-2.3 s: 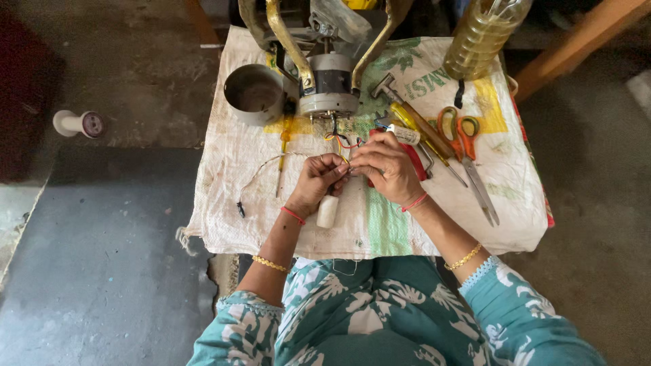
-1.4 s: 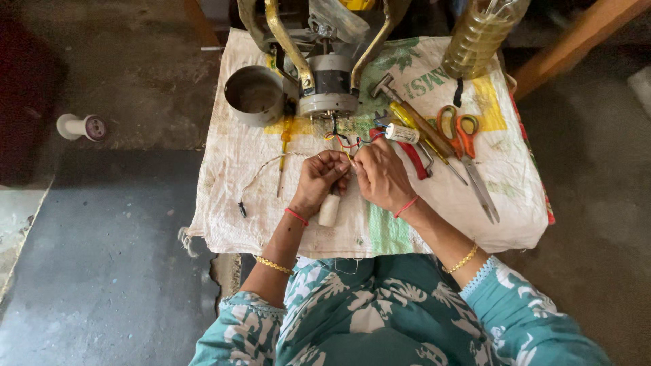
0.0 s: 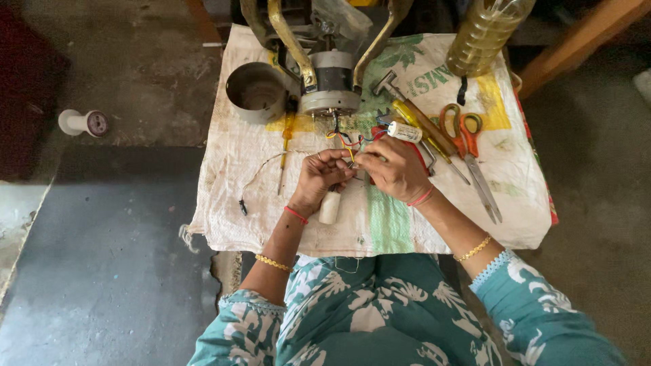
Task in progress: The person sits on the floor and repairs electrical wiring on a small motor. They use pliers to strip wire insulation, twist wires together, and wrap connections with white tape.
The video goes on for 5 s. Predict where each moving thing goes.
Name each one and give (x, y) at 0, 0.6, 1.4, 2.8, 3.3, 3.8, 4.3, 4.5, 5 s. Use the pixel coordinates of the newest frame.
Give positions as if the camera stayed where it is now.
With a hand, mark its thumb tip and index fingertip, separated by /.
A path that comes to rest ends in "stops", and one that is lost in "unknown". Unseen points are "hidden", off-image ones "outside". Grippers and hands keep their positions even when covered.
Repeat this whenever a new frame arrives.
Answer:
right hand: (366, 165)/(359, 158) (357, 160)/(362, 167) (365, 168)/(358, 158) (363, 164)/(366, 172) (378, 149)/(374, 153) (371, 165)/(359, 155) (370, 167)/(362, 157) (364, 165)/(367, 163) (364, 162)/(368, 170)

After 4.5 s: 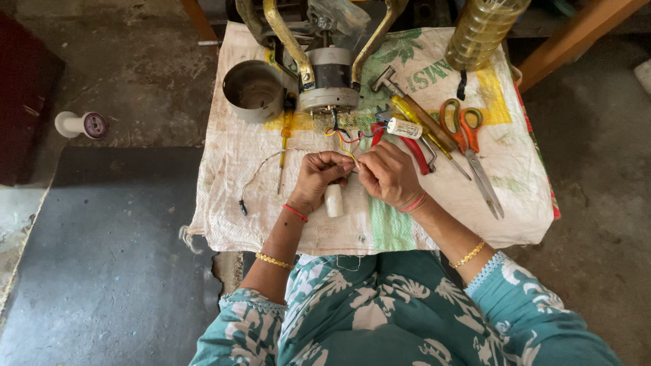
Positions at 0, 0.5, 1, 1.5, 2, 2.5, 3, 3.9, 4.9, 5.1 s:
plain white cylindrical capacitor: (334, 200) (336, 199) (335, 200) (336, 200) (337, 200) (335, 200) (336, 201) (336, 211) (344, 214) (342, 214)
left hand: (348, 166)/(350, 163) (349, 168)/(351, 164) (348, 167)/(351, 164) (348, 167)/(351, 164) (350, 168)/(353, 165) (348, 166)/(350, 164) (348, 167)/(351, 164) (351, 175)/(357, 171) stops
right hand: (361, 163)/(364, 161) (361, 160)/(366, 168) (370, 166)/(361, 153) (369, 163)/(364, 157) (363, 158)/(371, 170) (370, 167)/(375, 149) (369, 166)/(361, 156) (363, 168)/(369, 173) (369, 164)/(366, 184) (369, 178)/(377, 159)

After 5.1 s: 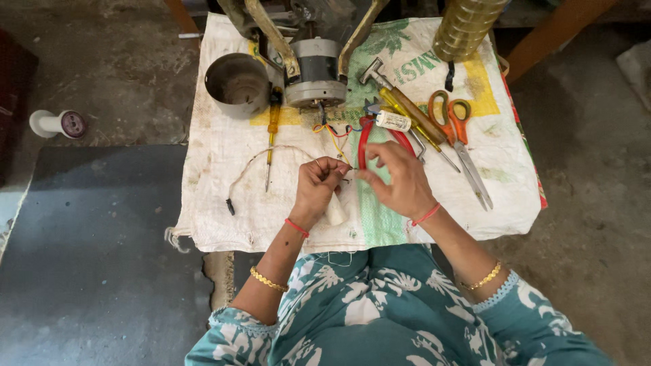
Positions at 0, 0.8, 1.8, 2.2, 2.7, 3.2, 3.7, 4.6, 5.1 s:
red-handled cutting pliers: (380, 130) (380, 130) (380, 130) (380, 130) (383, 127) (394, 148) (410, 181) (401, 177) (403, 179)
plain white cylindrical capacitor: (335, 209) (337, 209) (333, 210) (337, 209) (333, 203) (335, 205) (345, 203) (353, 196) (355, 196)
left hand: (344, 167)/(348, 170) (347, 168)/(351, 170) (343, 167)/(348, 169) (344, 168)/(347, 170) (331, 160)/(336, 159) (340, 163)/(346, 162) (347, 159)/(351, 157) stops
right hand: (361, 173)/(369, 153) (355, 163)/(361, 175) (361, 173)/(359, 165) (353, 160)/(361, 172) (356, 153)/(387, 142) (383, 155)/(391, 156) (419, 211)/(402, 187) (395, 180)/(417, 155) (407, 204)/(407, 196)

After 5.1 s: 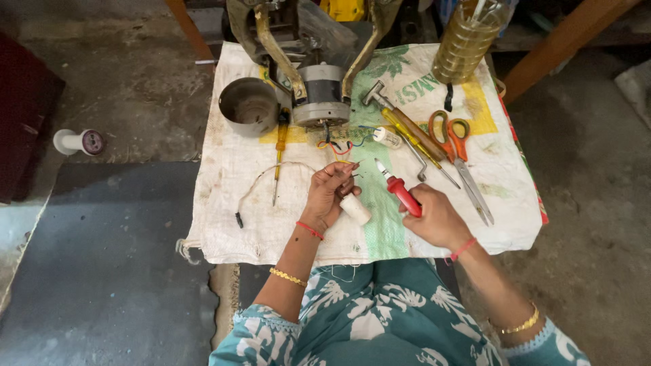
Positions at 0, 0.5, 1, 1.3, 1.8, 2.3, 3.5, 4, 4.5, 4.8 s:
red-handled cutting pliers: (401, 193) (391, 196) (389, 194) (389, 194) (386, 192) (383, 187) (384, 189) (387, 191) (397, 179) (407, 173)
right hand: (406, 218)/(406, 210) (398, 220)/(395, 201) (397, 218)/(392, 196) (397, 216)/(394, 194) (388, 209)/(396, 183) (370, 202)/(392, 186) (385, 202)/(393, 186) (391, 211)/(389, 191) (400, 199)/(398, 174) (403, 191)/(415, 177)

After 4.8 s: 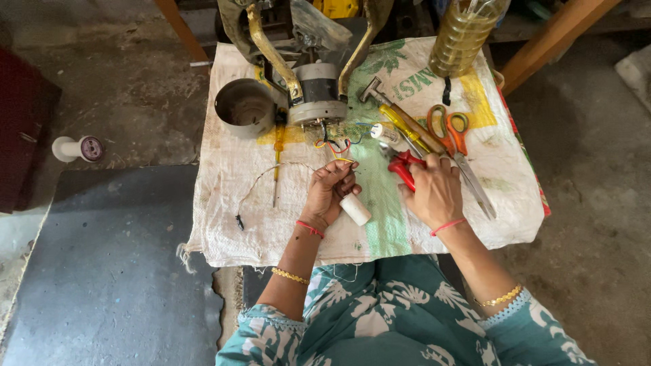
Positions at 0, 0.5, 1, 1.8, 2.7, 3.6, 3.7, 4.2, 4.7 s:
red-handled cutting pliers: (406, 170) (429, 171) (405, 170) (408, 180) (400, 166) (394, 166) stops
right hand: (402, 188)/(414, 173) (368, 163)/(359, 151) (399, 191)/(414, 174) (417, 196)/(411, 188) (415, 175)/(404, 164) (406, 175)/(398, 167) (406, 173)/(398, 167) (404, 175)/(398, 167) (403, 177)/(399, 168)

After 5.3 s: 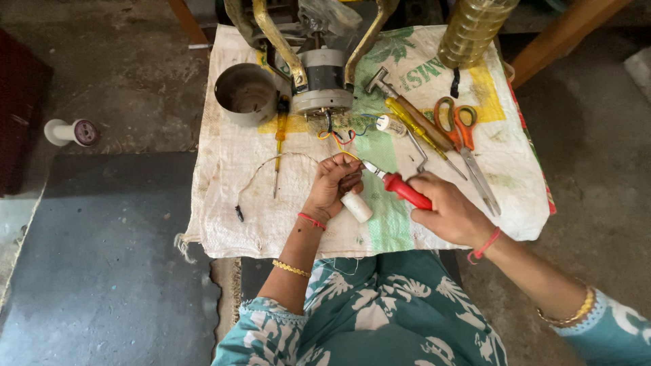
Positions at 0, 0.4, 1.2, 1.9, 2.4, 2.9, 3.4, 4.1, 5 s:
red-handled cutting pliers: (401, 188) (405, 193) (414, 169) stops
plain white cylindrical capacitor: (356, 206) (357, 207) (359, 209) (357, 208) (357, 208) (355, 209) (348, 209) (346, 209) (324, 216)
left hand: (354, 165)/(354, 168) (357, 165)/(355, 167) (354, 164)/(356, 170) (349, 162)/(352, 169) (351, 163)/(359, 166) (346, 182)/(349, 170) (317, 171)/(338, 175) (303, 168)/(332, 177) (297, 158)/(319, 178)
right hand: (414, 212)/(408, 197) (410, 210)/(398, 208) (370, 168)/(363, 156) (365, 161)/(364, 158) (367, 155)/(372, 155) (363, 160)/(371, 166) (368, 157)/(376, 163) stops

